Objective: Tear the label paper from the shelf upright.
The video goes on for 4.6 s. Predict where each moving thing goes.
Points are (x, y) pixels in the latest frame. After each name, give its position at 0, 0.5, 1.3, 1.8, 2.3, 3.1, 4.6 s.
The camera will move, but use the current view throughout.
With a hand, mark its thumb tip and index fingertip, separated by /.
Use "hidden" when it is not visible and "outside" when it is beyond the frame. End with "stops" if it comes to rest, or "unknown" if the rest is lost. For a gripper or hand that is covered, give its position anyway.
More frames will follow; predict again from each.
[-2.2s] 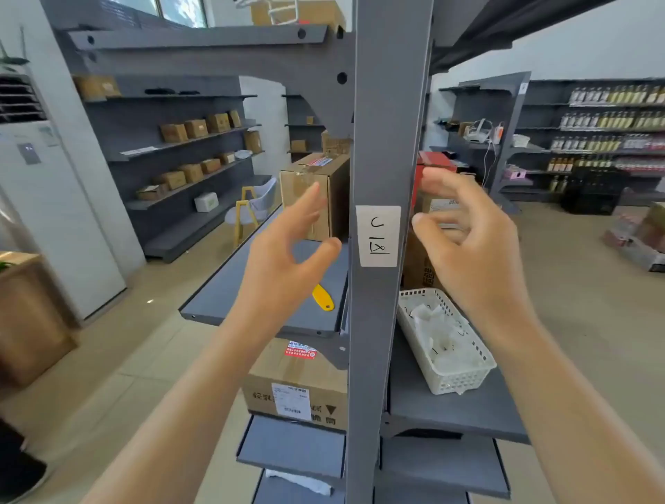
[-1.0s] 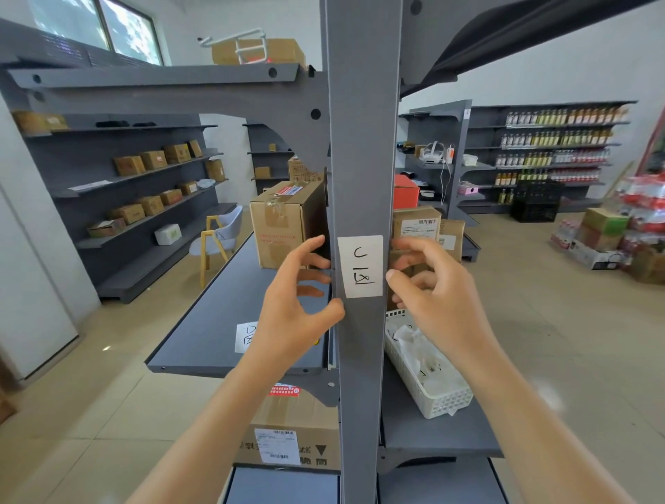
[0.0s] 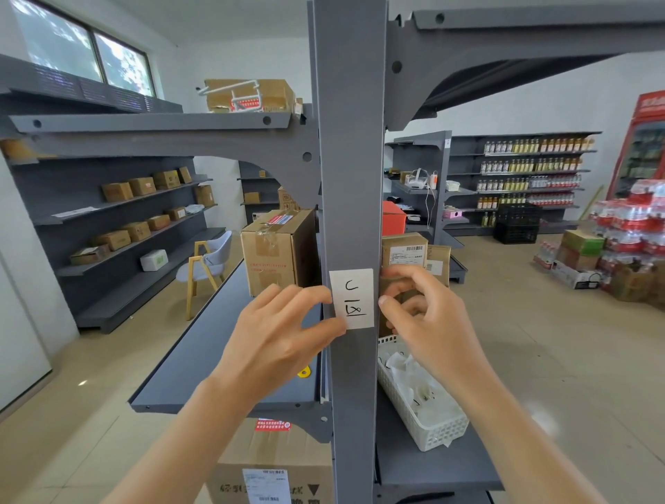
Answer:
left hand: (328, 323)/(337, 319) (323, 321)/(331, 316) (327, 310)/(330, 300) (342, 328)/(319, 280) (344, 325)/(314, 265) (347, 323)/(320, 268) (317, 324)/(335, 318)

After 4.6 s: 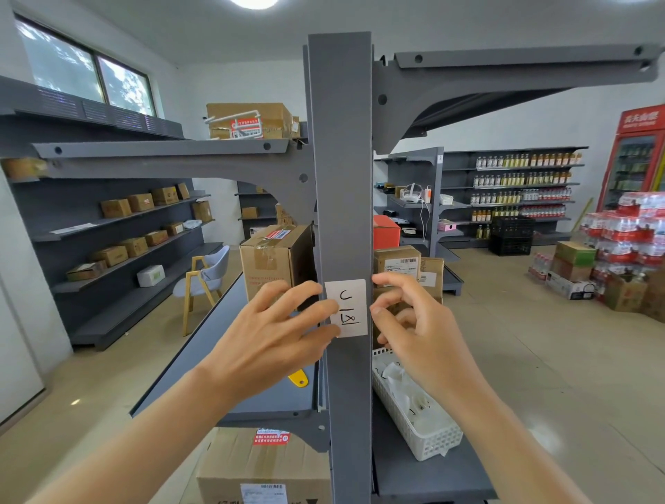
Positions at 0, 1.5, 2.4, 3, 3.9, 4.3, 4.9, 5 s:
white paper label marked C区: (346, 308) (347, 307) (355, 299) (347, 298) (353, 313) (354, 308) (422, 312) (436, 317)
left hand: (314, 333)/(331, 326) (331, 323)/(329, 320) (327, 300)/(342, 302) (349, 317)/(309, 275) (358, 306)/(361, 301) (355, 309)/(331, 283) (426, 309)/(426, 290) (436, 305)/(441, 305)
right hand: (376, 308)/(371, 279) (364, 306)/(360, 323) (354, 300)/(385, 266) (365, 302)/(354, 278) (360, 306)/(355, 307) (372, 306)/(360, 296) (437, 302)/(427, 289) (442, 302)/(435, 299)

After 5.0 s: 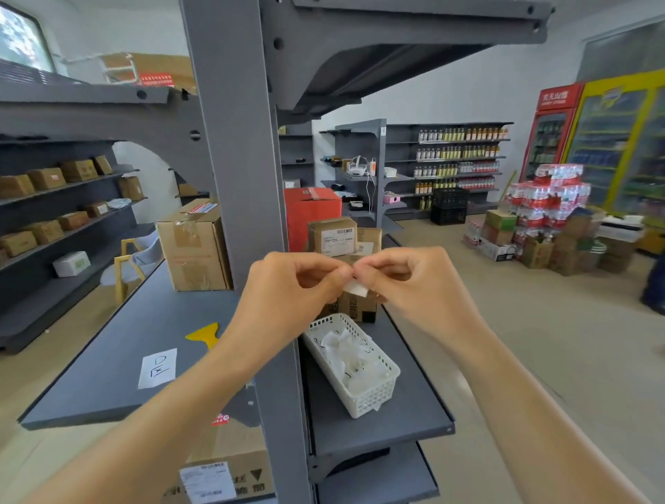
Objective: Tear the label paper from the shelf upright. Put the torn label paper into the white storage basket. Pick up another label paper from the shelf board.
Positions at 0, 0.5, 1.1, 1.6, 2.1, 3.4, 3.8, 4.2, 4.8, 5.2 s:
white paper label marked C区: (355, 285) (368, 328) (361, 340) (364, 349) (354, 387) stops
white paper label marked D区: (158, 368) (158, 368) (158, 368) (158, 368) (158, 368) (160, 369) (156, 365) (138, 336) (110, 323) (119, 325)
left hand: (350, 272)/(355, 271) (363, 308)/(356, 315) (358, 330)/(363, 326) (360, 316)/(368, 319) (376, 280)/(379, 264) (152, 367)/(143, 353) (159, 372)/(144, 351) (100, 320)/(120, 322) (75, 314)/(87, 335) (73, 306)/(81, 341)
right hand: (357, 269)/(351, 266) (370, 314)/(363, 317) (370, 322)/(357, 324) (394, 304)/(378, 304) (394, 269)/(387, 249) (156, 363)/(169, 339) (153, 372)/(159, 323) (134, 321)/(135, 289) (107, 302)/(95, 274) (106, 307)/(95, 275)

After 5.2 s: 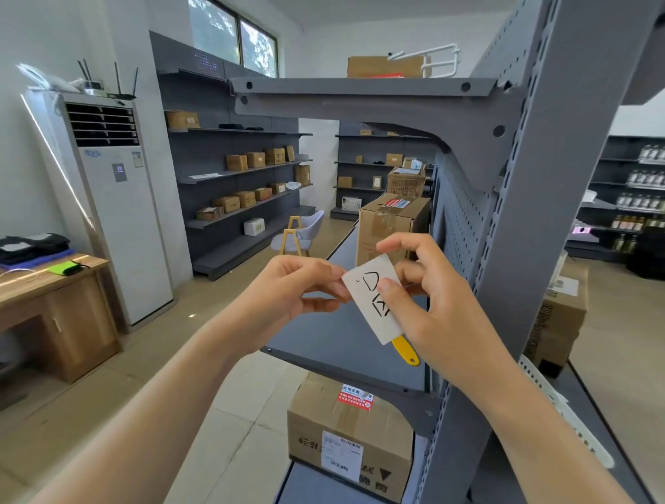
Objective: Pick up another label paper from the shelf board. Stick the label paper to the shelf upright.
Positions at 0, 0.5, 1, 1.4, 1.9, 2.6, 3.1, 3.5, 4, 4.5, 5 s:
white paper label marked D区: (378, 298) (390, 303) (391, 316) (428, 294) outside outside outside outside outside (655, 260) (542, 283)
glossy white label backing sheet: hidden hidden hidden (406, 313) (509, 250) (629, 378) hidden hidden hidden hidden hidden
left hand: (338, 269)/(347, 302) (342, 271)/(352, 298) (367, 266)/(379, 278) (391, 271)/(414, 286) (444, 235)/(473, 254) (622, 345)/(606, 369) (544, 379)/(538, 383) (556, 367)/(554, 370) outside outside (532, 230)/(513, 261)
right hand: (378, 280)/(377, 249) (384, 281)/(388, 248) (382, 272)/(381, 289) (436, 280)/(424, 298) outside outside outside outside outside outside (573, 242)/(560, 257)

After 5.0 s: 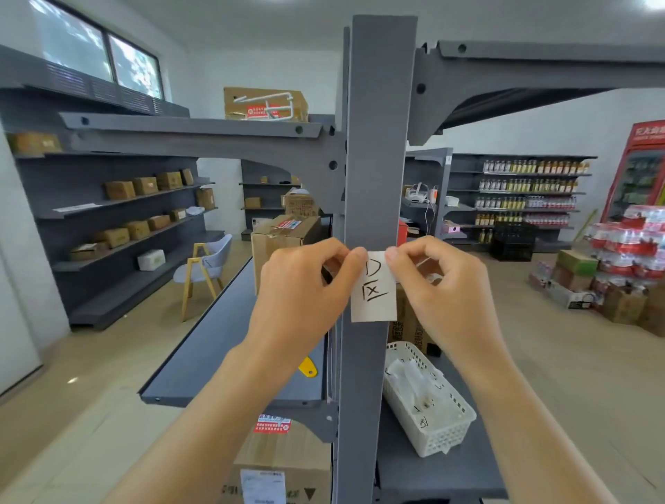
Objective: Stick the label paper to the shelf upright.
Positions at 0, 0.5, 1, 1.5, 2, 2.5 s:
left hand: (361, 244)/(356, 271) (364, 249)/(348, 273) (355, 249)/(333, 259) (367, 283)/(340, 253) (365, 256)/(334, 263) (362, 304)/(334, 279)
right hand: (394, 250)/(389, 263) (387, 252)/(386, 268) (377, 251)/(398, 260) (370, 272)/(395, 272) (365, 262)/(398, 263) (362, 300)/(399, 287)

